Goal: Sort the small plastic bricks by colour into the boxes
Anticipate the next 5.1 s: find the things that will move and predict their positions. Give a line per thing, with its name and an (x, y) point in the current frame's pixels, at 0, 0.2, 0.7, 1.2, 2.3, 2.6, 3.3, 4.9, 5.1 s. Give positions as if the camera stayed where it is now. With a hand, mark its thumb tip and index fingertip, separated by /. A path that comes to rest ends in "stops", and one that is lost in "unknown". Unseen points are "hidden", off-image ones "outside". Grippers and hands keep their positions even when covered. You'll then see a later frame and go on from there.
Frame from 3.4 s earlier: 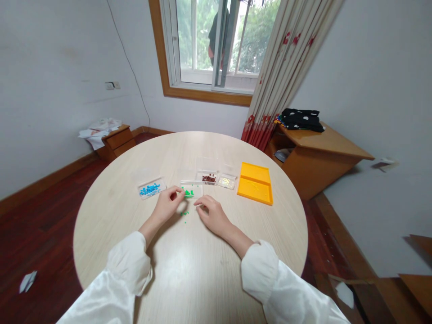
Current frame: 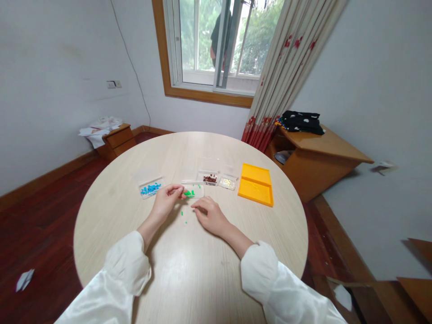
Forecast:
clear box of green bricks: (192, 192) (192, 192) (193, 191) (192, 193) (192, 203) stops
right hand: (197, 209)/(190, 210) (190, 220)/(180, 216) (191, 217)/(186, 219) (194, 210)/(188, 210) (203, 199)/(199, 196) (184, 224)/(181, 223) (199, 202)/(195, 203) (271, 183)/(277, 179) (270, 182)/(272, 178)

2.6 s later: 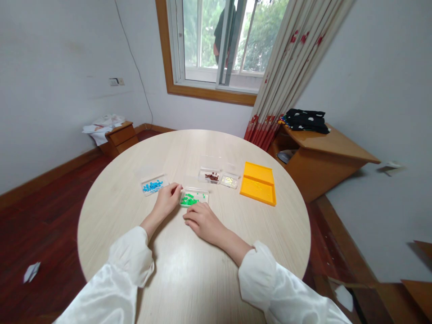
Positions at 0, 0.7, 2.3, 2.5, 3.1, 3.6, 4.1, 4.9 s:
yellow hinged plastic case: (259, 183) (259, 183) (259, 181) (262, 182) (261, 189) (256, 189) (249, 188) (255, 189)
left hand: (181, 186)/(183, 192) (181, 187)/(184, 182) (181, 192)/(182, 182) (181, 191)/(182, 182) (181, 192)/(182, 183) (181, 192)/(181, 182) (181, 192)/(181, 179) (181, 190)/(180, 178)
right hand: (186, 221)/(183, 220) (201, 200)/(197, 201) (274, 182)/(280, 178) (273, 181)/(275, 177) (274, 185)/(272, 182) (274, 179)/(273, 169) (256, 183)/(260, 175) (229, 184)/(226, 180)

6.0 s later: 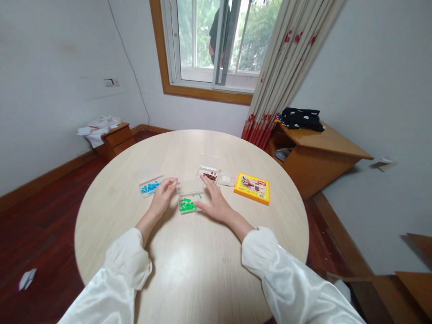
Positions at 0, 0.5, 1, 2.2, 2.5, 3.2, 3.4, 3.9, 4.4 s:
clear box of green bricks: (191, 202) (184, 217) (185, 201) (186, 199) (185, 199) (177, 193) (180, 191) stops
clear box of blue bricks: (151, 186) (151, 186) (151, 186) (155, 183) (158, 182) stops
left hand: (176, 183)/(179, 185) (181, 192)/(184, 195) (189, 208)/(192, 195) (157, 187)/(147, 167) (158, 190)/(158, 179) (163, 183)/(158, 181) (176, 193)/(171, 176) (177, 196)/(173, 181) (175, 195)/(171, 180)
right hand: (195, 202)/(201, 175) (190, 228)/(190, 187) (197, 210)/(186, 202) (198, 210)/(188, 199) (199, 210)/(188, 199) (188, 200)/(180, 189) (197, 181)/(199, 164) (206, 178)/(215, 154) (207, 172)/(203, 158)

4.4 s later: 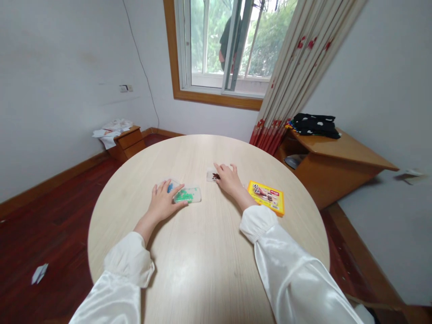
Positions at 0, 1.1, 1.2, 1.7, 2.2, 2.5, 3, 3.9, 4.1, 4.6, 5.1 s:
clear box of green bricks: (188, 195) (183, 200) (183, 201) (180, 188) (172, 192) (173, 193) (173, 194) (178, 199) (187, 198) (264, 192) (269, 194)
clear box of blue bricks: (172, 187) (165, 190) (165, 190) (164, 192) (170, 197) (172, 198) (172, 199) (177, 204) (187, 204) (263, 197) (268, 199)
clear box of brown bricks: (214, 176) (184, 194) (184, 195) (182, 179) (172, 186) (173, 187) (173, 188) (177, 192) (188, 191) (267, 185) (272, 188)
small clear box for cream bricks: (238, 188) (238, 188) (238, 188) (238, 188) (238, 188) (231, 186) (169, 177) (176, 188) (186, 186) (268, 179) (274, 182)
left hand: (185, 201)/(181, 186) (173, 204)/(165, 177) (171, 201)/(164, 177) (166, 200)/(162, 176) (173, 199)/(168, 181) (173, 201)/(168, 184) (173, 201)/(168, 183) (177, 206)/(172, 182) (177, 206)/(170, 176) stops
right hand: (218, 179)/(214, 165) (190, 206)/(178, 190) (191, 205)/(177, 188) (189, 191)/(174, 173) (180, 200)/(172, 165) (236, 198)/(224, 175) (171, 186)/(158, 167) unknown

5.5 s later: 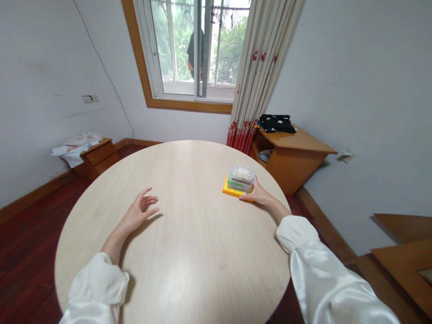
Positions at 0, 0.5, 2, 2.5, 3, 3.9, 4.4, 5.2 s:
clear box of green bricks: (240, 184) (227, 169) (225, 168) stops
clear box of blue bricks: (239, 188) (226, 172) (225, 171) stops
clear box of brown bricks: (241, 178) (228, 163) (225, 162) stops
small clear box for cream bricks: (242, 173) (228, 158) (226, 157) stops
yellow hinged plastic case: (237, 189) (225, 175) stops
left hand: (158, 208)/(152, 190) (157, 203)/(155, 195) (185, 201)/(183, 189) unknown
right hand: (240, 197)/(246, 172) (227, 180)/(231, 159) (199, 205)/(197, 190) (197, 184)/(192, 180) (191, 151)/(189, 153) (226, 169)/(242, 149) (223, 171)/(238, 155) (228, 162)/(228, 156)

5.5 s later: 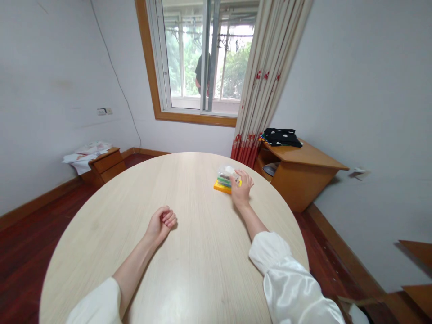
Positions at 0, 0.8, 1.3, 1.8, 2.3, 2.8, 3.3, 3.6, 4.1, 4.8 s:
small clear box for cream bricks: (229, 171) (179, 211) (181, 210) (183, 209) (187, 211) (190, 214) (161, 201) (153, 201) (162, 200) (199, 196)
bunch of cream bricks: hidden hidden hidden (180, 214) (186, 221) stops
left hand: (171, 207)/(162, 217) (175, 205)/(184, 203) (178, 207)/(186, 207) (179, 208)/(186, 210) (184, 215)/(184, 206) (186, 225)/(184, 207) (152, 203)/(161, 199) (143, 204)/(153, 201) (153, 202)/(164, 200) (177, 214)/(181, 215)
right hand: (232, 178)/(233, 172) (179, 222)/(178, 204) (182, 220)/(179, 202) (192, 212)/(185, 203) (201, 210)/(191, 204) (204, 208)/(197, 197) (201, 205)/(200, 194) (202, 206)/(198, 196) (197, 209)/(189, 204) (202, 202)/(202, 204)

